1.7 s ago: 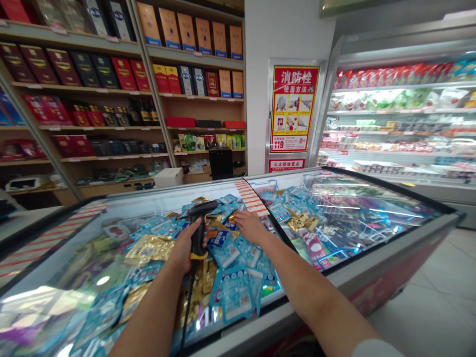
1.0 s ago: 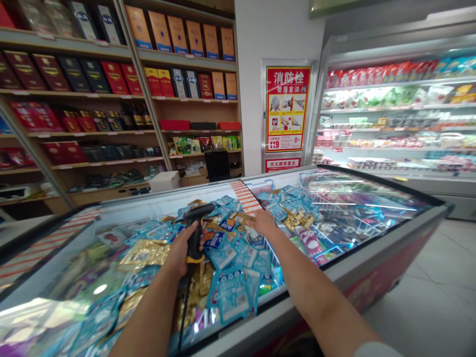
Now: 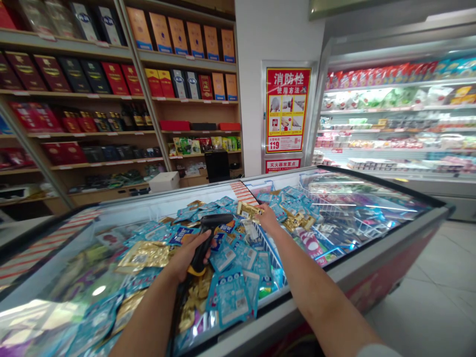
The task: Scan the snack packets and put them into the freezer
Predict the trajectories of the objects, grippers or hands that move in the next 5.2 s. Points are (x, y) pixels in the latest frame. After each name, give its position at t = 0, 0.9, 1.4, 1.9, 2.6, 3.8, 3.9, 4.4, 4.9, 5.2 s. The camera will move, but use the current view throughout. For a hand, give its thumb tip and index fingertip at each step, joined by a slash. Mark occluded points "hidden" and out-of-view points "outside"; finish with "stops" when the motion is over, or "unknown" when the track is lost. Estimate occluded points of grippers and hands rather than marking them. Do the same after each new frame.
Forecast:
black and yellow barcode scanner: (206, 237) (206, 237) (200, 231) (188, 230) (185, 229) (199, 235) (199, 235) (199, 235) (190, 230) (186, 231)
gold snack packet: (249, 211) (271, 208) (272, 207) (274, 211) (274, 211) (274, 211) (274, 211) hidden hidden hidden
blue snack packet: hidden hidden hidden (228, 222) (231, 222) (243, 213) (243, 213) (272, 206) (272, 203) (273, 208)
left hand: (212, 230)/(215, 246) (212, 230)/(214, 243) (204, 226)/(209, 237) (193, 224)/(198, 233) (189, 224)/(194, 231) (205, 228)/(208, 241) (206, 228)/(208, 241) (205, 227)/(207, 239) (196, 225)/(199, 233) (192, 225)/(194, 233)
right hand: (256, 215)/(256, 209) (273, 211)/(273, 209) (280, 210)/(279, 201) (232, 225)/(232, 220) (236, 223)/(238, 229) (247, 218)/(247, 218) (247, 218)/(247, 218) (277, 211)/(278, 202) (272, 212)/(269, 206) (235, 220)/(239, 216)

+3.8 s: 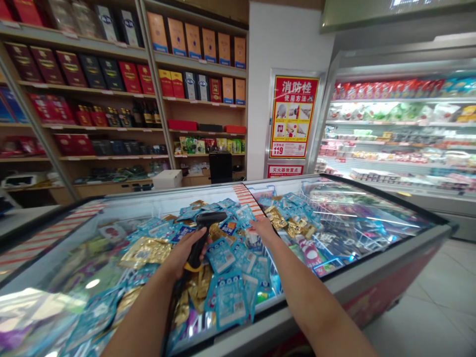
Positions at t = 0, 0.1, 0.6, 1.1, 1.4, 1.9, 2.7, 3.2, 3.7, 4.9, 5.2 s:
black and yellow barcode scanner: (202, 235) (202, 235) (201, 235) (193, 230) (189, 230) (193, 233) (194, 233) (195, 233) stops
blue snack packet: (245, 216) (245, 216) (274, 211) (275, 209) (275, 214) (275, 214) (275, 214) (275, 214) (275, 214) (275, 214) hidden
blue snack packet: hidden hidden hidden hidden (231, 226) (236, 226) (242, 223) (244, 219) (245, 218) (242, 221) (248, 216)
left hand: (208, 228)/(210, 241) (208, 228)/(210, 241) (207, 227)/(209, 240) (199, 224)/(201, 233) (196, 224)/(197, 232) (198, 225)/(202, 238) (200, 226)/(202, 236) (201, 226)/(204, 238) stops
right hand: (248, 221)/(248, 221) (248, 221)/(248, 221) (278, 217)/(280, 208) (273, 217)/(270, 211) (236, 222)/(240, 219) (243, 223)/(245, 221) (245, 230)/(245, 217) (247, 220)/(247, 216) (249, 214)/(250, 214) (246, 219)/(249, 215) (257, 214)/(258, 210)

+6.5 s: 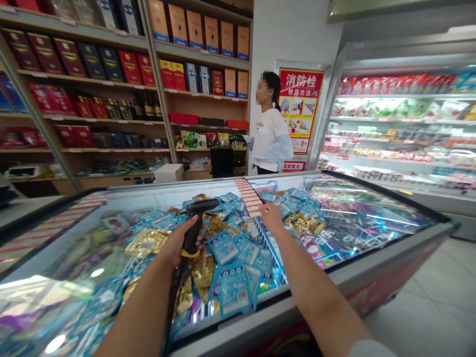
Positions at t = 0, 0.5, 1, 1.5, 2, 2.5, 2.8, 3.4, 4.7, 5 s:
blue snack packet: (235, 218) (237, 217) (252, 211) (256, 212) (253, 211) (249, 209) (249, 209) (279, 204) (279, 209) (279, 209)
blue snack packet: (222, 247) (222, 247) (222, 247) (222, 247) (222, 247) (222, 247) (222, 247) (222, 247) (228, 229) (242, 213)
left hand: (198, 217)/(204, 224) (201, 217)/(205, 227) (203, 219)/(206, 227) (206, 219)/(207, 230) (207, 220)/(208, 230) (209, 221)/(210, 233) (209, 221)/(210, 233) stops
right hand: (260, 208)/(260, 209) (240, 218)/(242, 216) (256, 215)/(255, 211) (262, 207)/(259, 203) (252, 215)/(254, 201) (248, 217)/(248, 210) (248, 217)/(248, 212) (278, 210)/(281, 201) (230, 234)/(232, 230) (243, 216)/(244, 213)

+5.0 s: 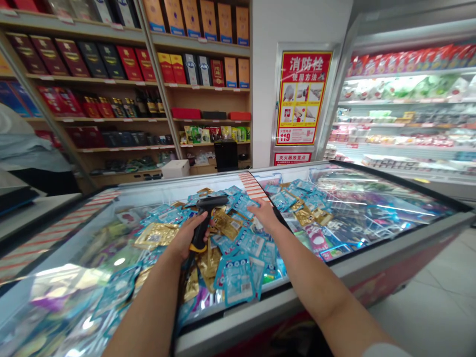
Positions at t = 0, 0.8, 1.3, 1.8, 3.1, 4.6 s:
black and yellow barcode scanner: (204, 218) (206, 219) (206, 220) (206, 220) (198, 215) (82, 242)
blue snack packet: (245, 206) (247, 207) (249, 208) (248, 208) (281, 199) hidden
pile of blue and gold snack packets: (156, 250) (156, 250) (156, 250) (156, 250) (156, 250) (184, 250)
left hand: (208, 213)/(212, 223) (212, 215)/(214, 225) (213, 215)/(213, 226) (213, 215)/(214, 226) (202, 210)/(209, 218) (79, 240)/(99, 234)

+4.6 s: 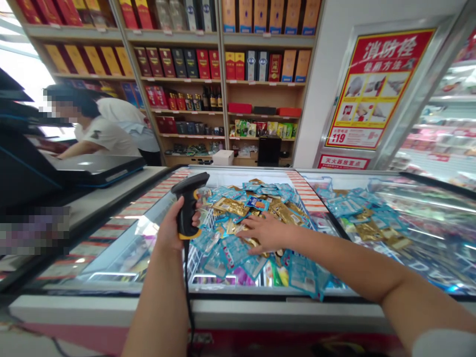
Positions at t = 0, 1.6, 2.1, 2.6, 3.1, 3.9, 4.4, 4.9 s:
black and yellow barcode scanner: (187, 201) (226, 237) (228, 247) (259, 236) (268, 229) (278, 213) stops
blue snack packet: hidden hidden (324, 223) (324, 223) (309, 207) (312, 195) (320, 196) (315, 196)
pile of blue and gold snack packets: (249, 228) (263, 226) (257, 212) stops
left hand: (186, 200)/(196, 198) (227, 230)/(234, 225) (234, 242)/(234, 238) (261, 231)/(267, 231) (271, 225)/(275, 224) (280, 208)/(287, 215) (285, 208)/(286, 220) (284, 209)/(285, 218)
right hand: (247, 256)/(236, 237) (241, 196)/(238, 190) (330, 237)/(324, 221) (294, 261)/(292, 233) (302, 222)/(293, 205) (312, 199)/(308, 204) (321, 200)/(319, 205) (318, 200)/(317, 204)

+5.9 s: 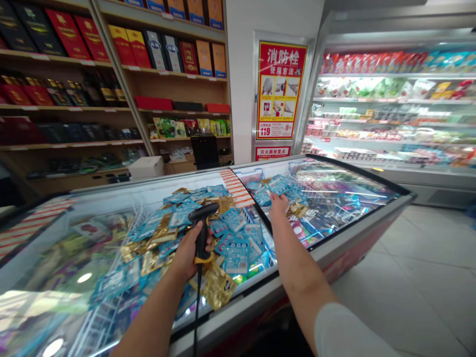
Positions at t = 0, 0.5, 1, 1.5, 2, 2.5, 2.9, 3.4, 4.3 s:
black and yellow barcode scanner: (202, 228) (203, 228) (201, 229) (198, 225) (196, 212) (203, 211) (203, 213) (205, 214) (208, 216)
blue snack packet: (233, 219) (233, 219) (232, 220) (230, 208) (234, 198) (223, 202) (230, 200) (228, 204) (228, 205)
left hand: (205, 221)/(210, 229) (206, 222)/(211, 232) (204, 222)/(210, 231) (200, 220)/(206, 226) (195, 207)/(201, 209) (205, 206)/(209, 213) (204, 208)/(209, 215) (207, 208)/(212, 216) (210, 208)/(213, 216)
right hand: (275, 193)/(278, 195) (270, 189)/(269, 195) (237, 226)/(241, 218) (234, 214)/(234, 209) (238, 199)/(238, 200) (225, 209)/(229, 208) (232, 205)/(232, 205) (234, 204)/(233, 203) (235, 206)/(233, 200)

